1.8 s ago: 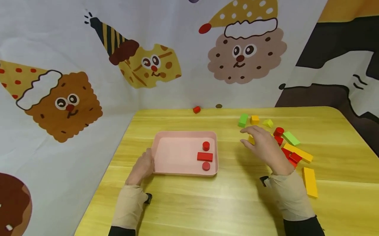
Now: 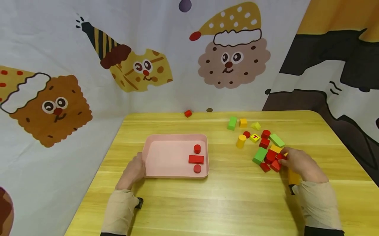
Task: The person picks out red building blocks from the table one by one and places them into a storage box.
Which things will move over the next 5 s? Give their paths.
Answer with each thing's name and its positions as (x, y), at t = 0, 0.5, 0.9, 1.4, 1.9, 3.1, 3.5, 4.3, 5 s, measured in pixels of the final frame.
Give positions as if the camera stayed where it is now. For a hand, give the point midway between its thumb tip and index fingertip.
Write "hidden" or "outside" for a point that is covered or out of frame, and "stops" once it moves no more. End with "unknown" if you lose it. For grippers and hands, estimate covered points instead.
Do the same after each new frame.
red cube block: (280, 157) (282, 157) (285, 155) (283, 153) (277, 152) (240, 149) (229, 150) (207, 150) (194, 158)
right hand: (284, 158) (285, 159) (287, 157) (285, 155) (277, 154) (243, 150) (230, 151) (209, 152) (195, 160)

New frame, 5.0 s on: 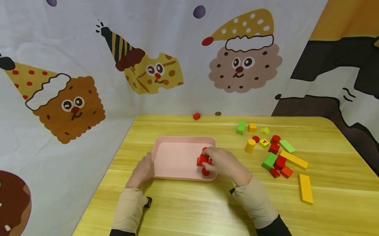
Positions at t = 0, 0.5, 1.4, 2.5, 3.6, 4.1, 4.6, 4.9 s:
red cube block: (203, 159) (195, 164) (193, 171) stops
right hand: (205, 162) (196, 167) (195, 171) (195, 170) (211, 160) (231, 156) (246, 155) (262, 152)

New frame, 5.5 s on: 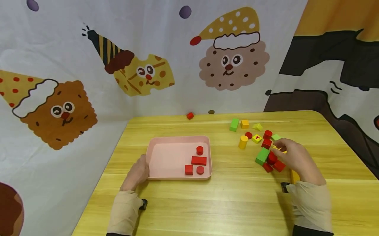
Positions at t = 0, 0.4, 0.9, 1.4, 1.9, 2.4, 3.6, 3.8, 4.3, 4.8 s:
red cylinder block: (272, 157) (272, 157) (271, 157) (270, 158) (270, 157) (271, 157) (268, 154) (266, 151) (259, 147) (253, 145)
right hand: (274, 149) (275, 153) (274, 157) (272, 159) (272, 160) (275, 158) (272, 155) (269, 151) (262, 147) (257, 144)

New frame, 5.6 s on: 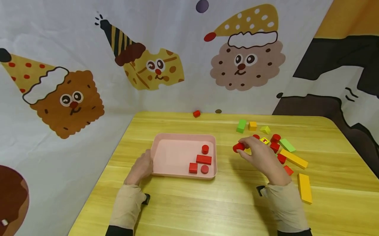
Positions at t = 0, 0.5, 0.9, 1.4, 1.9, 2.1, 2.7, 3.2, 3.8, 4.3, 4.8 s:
red cylinder block: (238, 147) (228, 148) (220, 149) (207, 150) (202, 153) (200, 155) (194, 157) stops
right hand: (241, 148) (228, 149) (221, 150) (209, 152) (201, 155) (199, 156) (194, 158) (191, 160) (191, 160) (191, 159) (195, 158)

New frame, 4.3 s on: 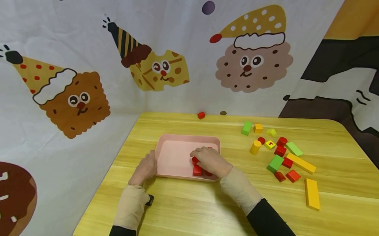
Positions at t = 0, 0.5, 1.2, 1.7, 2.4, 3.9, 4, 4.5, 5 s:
right hand: (195, 161) (200, 159) (210, 161) (215, 162) (233, 163) (276, 177) (278, 177) (281, 177) (278, 181)

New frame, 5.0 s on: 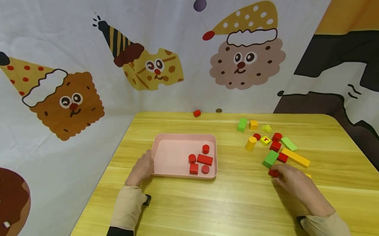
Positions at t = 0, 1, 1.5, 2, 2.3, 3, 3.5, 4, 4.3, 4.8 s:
red triangular block: (274, 173) (275, 177) (274, 174) (267, 171) (263, 167) (248, 162) (237, 159) (227, 159) (220, 160) (211, 160)
right hand: (273, 176) (278, 179) (278, 178) (271, 174) (267, 170) (252, 166) (241, 161) (231, 162) (224, 163) (215, 163)

